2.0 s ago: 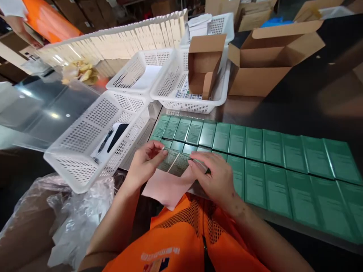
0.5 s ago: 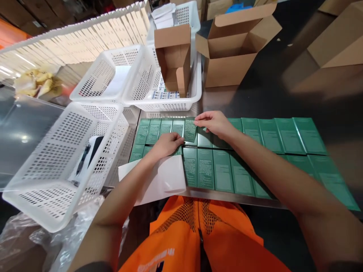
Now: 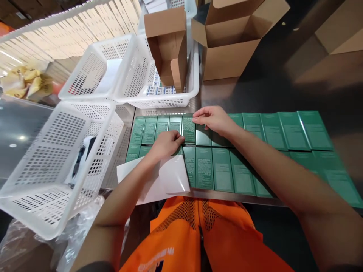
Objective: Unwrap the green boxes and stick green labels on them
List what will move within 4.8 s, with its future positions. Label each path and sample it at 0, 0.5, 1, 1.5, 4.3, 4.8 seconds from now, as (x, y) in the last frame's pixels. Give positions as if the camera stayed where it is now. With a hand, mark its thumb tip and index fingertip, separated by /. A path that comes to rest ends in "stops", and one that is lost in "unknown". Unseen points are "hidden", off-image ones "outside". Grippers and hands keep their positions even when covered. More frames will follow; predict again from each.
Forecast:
white label backing sheet: (161, 178) (161, 176) (159, 179) (160, 187) hidden hidden
green printed label: hidden hidden hidden (152, 149) (208, 167) (206, 131)
left hand: (183, 137)/(179, 143) (183, 138)/(179, 143) (179, 134)/(172, 145) (139, 127)/(147, 144) (196, 156)/(196, 156) (200, 139)/(198, 146)
right hand: (191, 120)/(193, 117) (192, 123)/(196, 115) (190, 125)/(194, 114) (161, 148)/(161, 146) unknown

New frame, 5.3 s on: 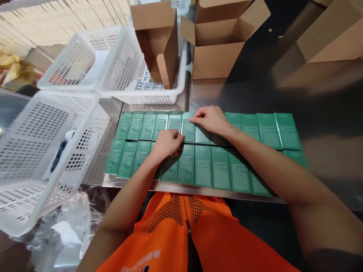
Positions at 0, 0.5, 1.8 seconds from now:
left hand: (183, 136)/(180, 143) (184, 140)/(181, 146) (75, 160)/(66, 170)
right hand: (189, 119)/(195, 122) (187, 118)/(196, 108) unknown

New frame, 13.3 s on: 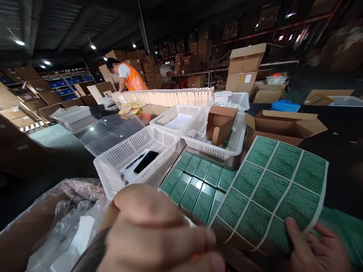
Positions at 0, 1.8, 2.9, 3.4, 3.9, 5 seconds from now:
sheet of green labels: (269, 195) (233, 220) (237, 217) (222, 220) (218, 217) hidden
left hand: (200, 264)/outside (241, 194)/(234, 184) (238, 184)/(231, 180) (148, 155)/(148, 153) (210, 182)/(207, 172) unknown

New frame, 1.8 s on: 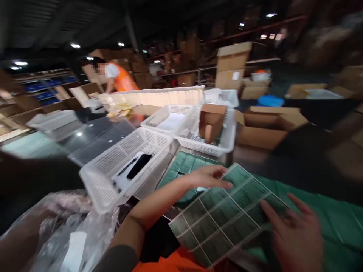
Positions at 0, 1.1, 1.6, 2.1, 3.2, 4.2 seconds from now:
sheet of green labels: (227, 215) (230, 213) (217, 216) (213, 215) hidden outside
green printed label: hidden hidden hidden hidden (282, 262) (243, 231)
left hand: (233, 189)/(226, 179) (229, 179)/(222, 176) (138, 159)/(137, 157) (203, 180)/(200, 170) unknown

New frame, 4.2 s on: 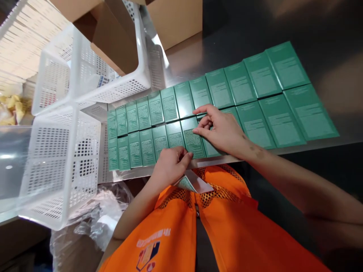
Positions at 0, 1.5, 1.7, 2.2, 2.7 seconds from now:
sheet of green labels: (192, 182) (158, 158) (157, 158) (153, 153) (161, 155)
green printed label: (193, 142) (172, 127) stops
green printed label: hidden (176, 148) (176, 149) (179, 145) (172, 162)
left hand: (190, 153)/(186, 164) (146, 146)/(141, 146) (143, 141)/(140, 144) (138, 132)/(137, 136) (140, 125)/(139, 139)
right hand: (194, 130)/(193, 115) (169, 144)/(165, 137) (169, 145)/(166, 140) (164, 147)/(162, 137) (172, 154)/(166, 159)

